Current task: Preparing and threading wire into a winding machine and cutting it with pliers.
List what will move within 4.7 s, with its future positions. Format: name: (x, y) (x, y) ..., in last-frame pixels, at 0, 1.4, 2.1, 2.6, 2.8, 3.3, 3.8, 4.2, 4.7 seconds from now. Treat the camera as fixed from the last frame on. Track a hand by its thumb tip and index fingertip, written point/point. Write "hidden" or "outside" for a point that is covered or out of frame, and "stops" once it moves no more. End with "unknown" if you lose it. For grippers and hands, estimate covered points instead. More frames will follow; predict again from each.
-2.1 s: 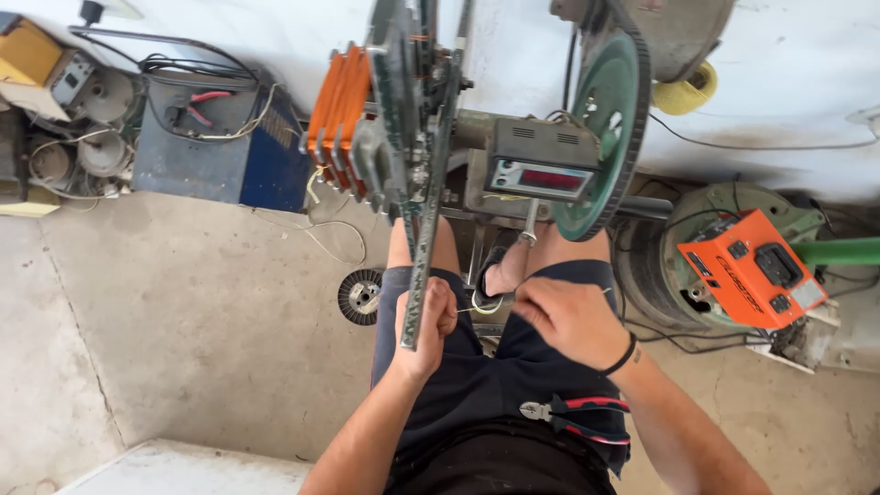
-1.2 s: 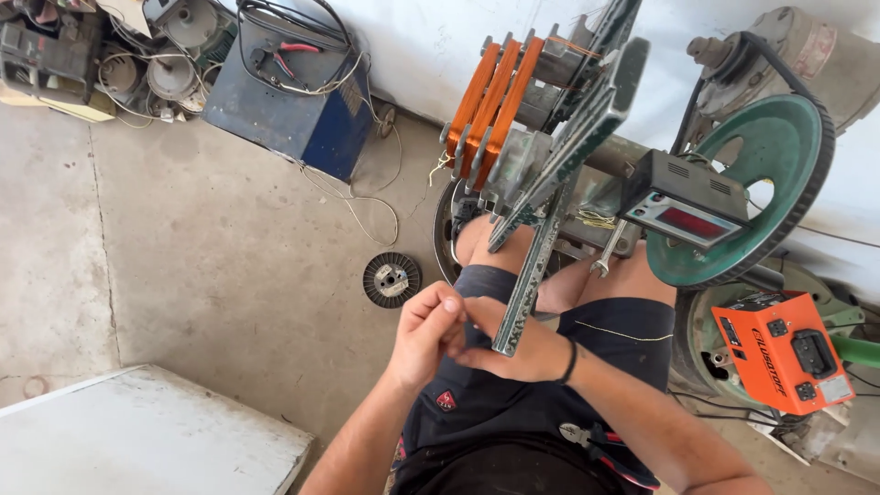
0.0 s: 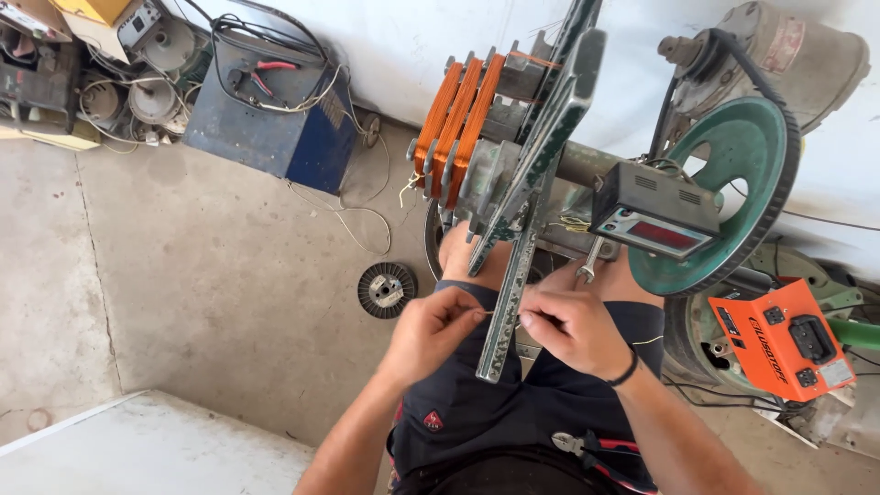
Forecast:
short pale yellow tie wire: (495, 312) (539, 339) (557, 327) (560, 332) (557, 333) (548, 332) (538, 335) (479, 285) (391, 210)
left hand: (479, 317)/(480, 313) (415, 162)/(391, 196) (400, 198)/(409, 157) (426, 189)/(428, 191) (423, 185)/(446, 156) (418, 187)/(443, 176) (421, 195)/(433, 190) (413, 217)/(422, 211) (402, 195)/(444, 193)
right hand: (522, 312)/(531, 329) (558, 335)/(557, 347) (571, 329)/(568, 330) (572, 333)/(569, 336) (573, 333)/(570, 335) (562, 335)/(560, 335) (544, 338)/(543, 338) (515, 352)/(523, 347) (404, 222)/(408, 222)

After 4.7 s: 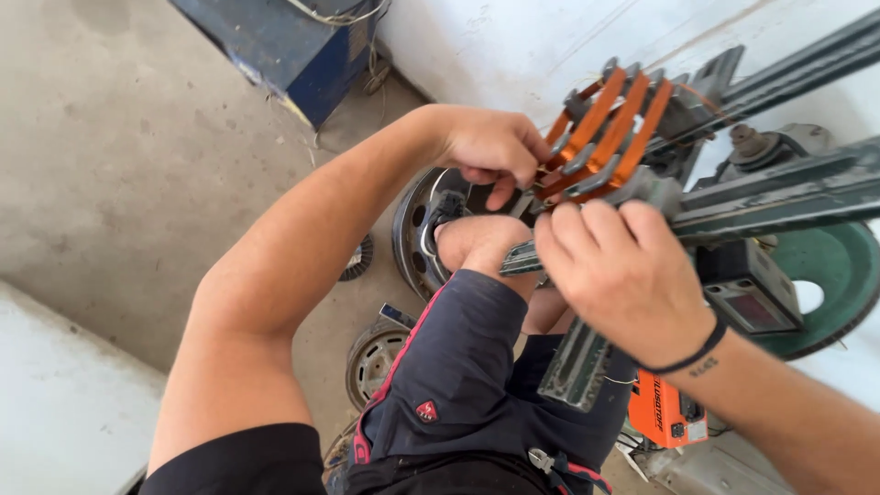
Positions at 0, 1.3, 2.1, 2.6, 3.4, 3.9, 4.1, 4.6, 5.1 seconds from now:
short pale yellow tie wire: (545, 203) (535, 168) (539, 170) (549, 191) (563, 201) (557, 206) (538, 211) (544, 206) (550, 207)
left hand: (521, 184)/(555, 196) (519, 186)/(536, 205) (511, 184)/(527, 199) (494, 212)/(495, 207) (547, 245)/(571, 237) (548, 236)/(559, 232) (537, 233)/(545, 233) (530, 220)/(542, 223) (537, 229)/(549, 233)
right hand: (561, 222)/(556, 222) (531, 215)/(545, 232) (570, 205)/(586, 232) (605, 227)/(617, 250) (601, 237)/(618, 265) (591, 206)/(593, 217) (566, 190)/(571, 213) (572, 187)/(586, 233) (593, 189)/(591, 230)

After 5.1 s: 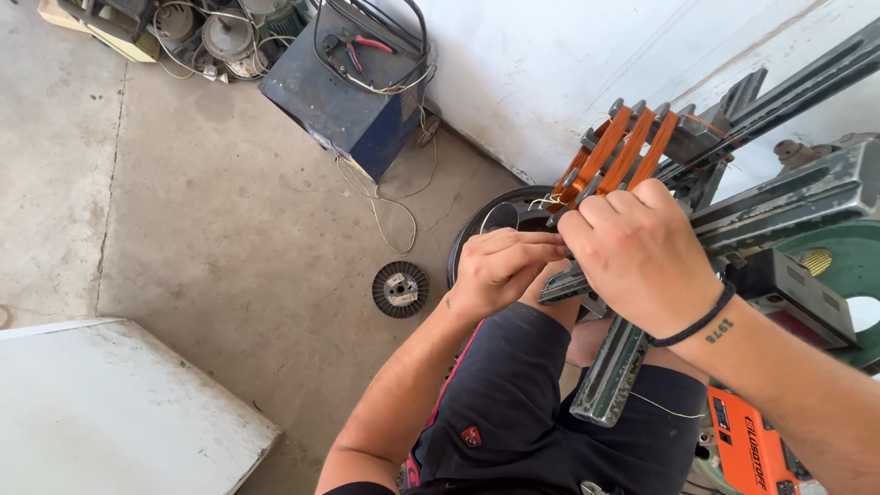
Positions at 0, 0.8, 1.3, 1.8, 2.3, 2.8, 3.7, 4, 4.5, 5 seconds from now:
short pale yellow tie wire: (558, 231) (574, 222) (577, 224) (568, 228) (577, 219) (592, 237) (579, 224) (574, 230) (573, 222) (558, 212)
left hand: (548, 251)/(559, 254) (493, 182)/(491, 184) (570, 221)/(556, 216) (541, 226)/(538, 224) (537, 196)/(520, 209) (556, 256)/(556, 259) (581, 263)/(598, 249) (559, 249)/(572, 250) (557, 237)/(560, 225) (549, 237)/(557, 241)
right hand: (597, 212)/(598, 250) (634, 255)/(628, 302) (634, 250)/(628, 292) (640, 253)/(632, 295) (634, 253)/(636, 298) (621, 250)/(628, 296) (590, 250)/(619, 292) (592, 233)/(599, 230) (576, 235)/(596, 252) (581, 212)/(580, 224)

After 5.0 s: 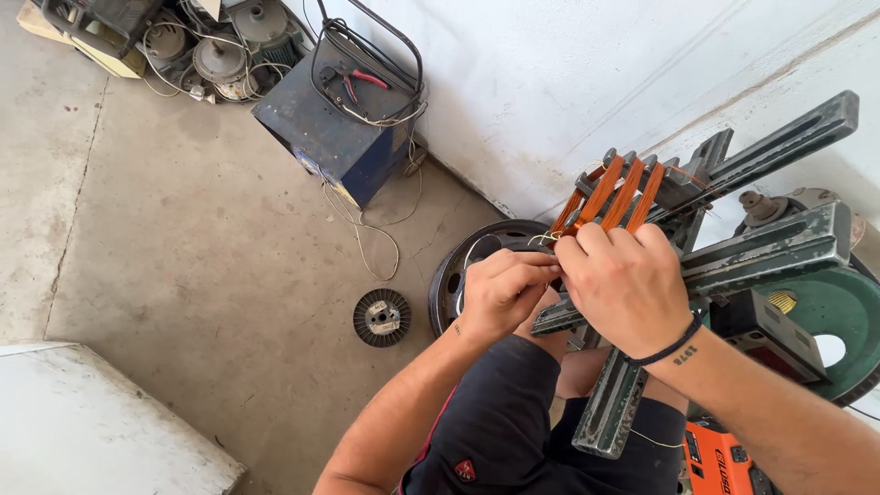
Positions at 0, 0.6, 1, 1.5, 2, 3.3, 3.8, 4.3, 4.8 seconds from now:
short pale yellow tie wire: (555, 247) (564, 265) (567, 252) stops
short pale yellow tie wire: (657, 441) (657, 441) (657, 441) (655, 437) (640, 447) (538, 266) stops
left hand: (550, 271)/(560, 275) (555, 274)/(560, 279) (526, 264)/(553, 270) (552, 385)/(547, 391) (663, 465)/(665, 449) (573, 268)/(576, 266) (574, 260)/(576, 259) (580, 261)/(578, 262) (588, 260)/(579, 260)
right hand: (581, 249)/(580, 260) (570, 275)/(588, 282) (615, 225)/(618, 268) (680, 438)/(706, 456) (682, 466)/(688, 447) (549, 372)/(562, 330) (542, 329)/(593, 273) (533, 305)/(571, 266) (533, 291)/(576, 256)

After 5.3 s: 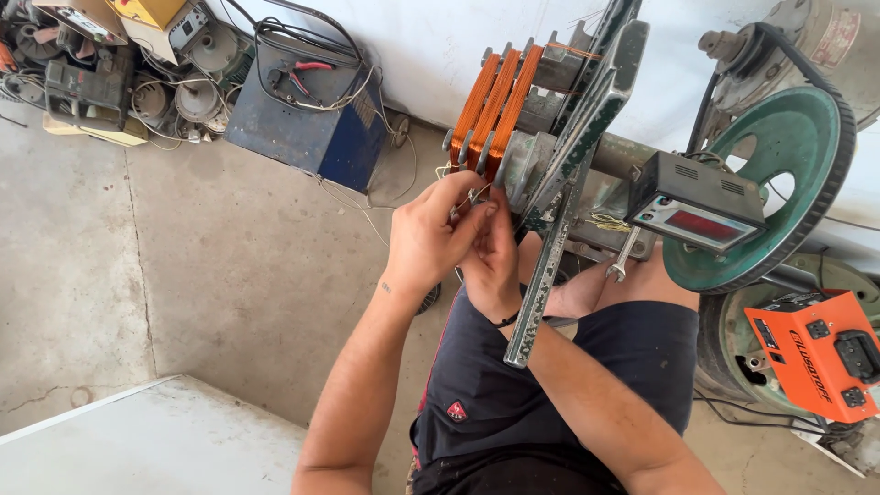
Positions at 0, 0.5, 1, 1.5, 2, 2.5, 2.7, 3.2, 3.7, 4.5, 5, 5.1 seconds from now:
short pale yellow tie wire: (477, 197) (476, 190) (456, 202) (453, 202) (465, 211) (474, 198) (465, 197) (456, 210) (444, 201) (458, 192) (465, 198) (461, 199)
left hand: (487, 203)/(480, 179) (467, 200)/(469, 194) (452, 213)/(455, 209) (443, 216)/(452, 202) (461, 241)/(458, 244) (488, 233)/(496, 225) (482, 228)/(478, 222) (463, 226)/(468, 224) (455, 215)/(458, 221) (430, 212)/(462, 213) (464, 210)/(471, 207) (463, 209)/(470, 206)
right hand: (457, 230)/(502, 181) (456, 279)/(482, 225) (472, 176)/(467, 196) (450, 199)/(466, 215) (492, 210)/(501, 223) (487, 208)/(499, 233) (466, 212)/(462, 213) (460, 182)/(475, 205) (442, 170)/(440, 173) (459, 154)/(477, 182) (463, 169)/(485, 197) (461, 172)/(482, 197)

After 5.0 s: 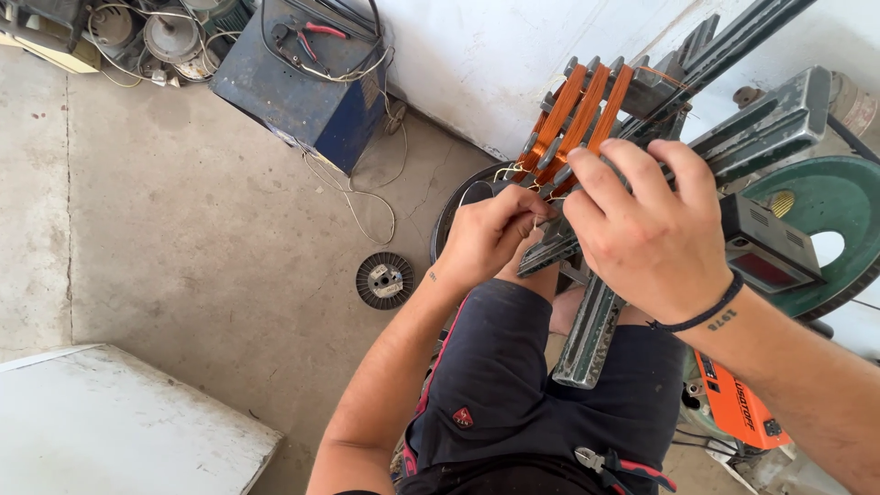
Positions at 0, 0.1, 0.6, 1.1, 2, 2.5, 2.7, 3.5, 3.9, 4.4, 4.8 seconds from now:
short pale yellow tie wire: (553, 203) (549, 204) (556, 207) (542, 224) (517, 199) (537, 202) (550, 210) (536, 226) (537, 226) (527, 208) (527, 207)
left hand: (531, 215)/(541, 213) (533, 214)/(543, 212) (547, 213)/(551, 221) (539, 221)/(543, 221) (529, 217)/(530, 220) (527, 218)/(532, 219) (524, 216)/(534, 219) (520, 218)/(530, 222) (528, 224)/(541, 225) (530, 210)/(522, 209) (528, 210)/(520, 207)
right hand: (585, 175)/(594, 208) (584, 178)/(592, 207) (563, 216)/(584, 225) (556, 193)/(555, 195) (539, 175)/(543, 197) (546, 202)/(563, 224) (561, 168)/(581, 186) (557, 183)/(558, 199) (553, 182)/(558, 203) (561, 174)/(557, 188) (555, 176)/(560, 192)

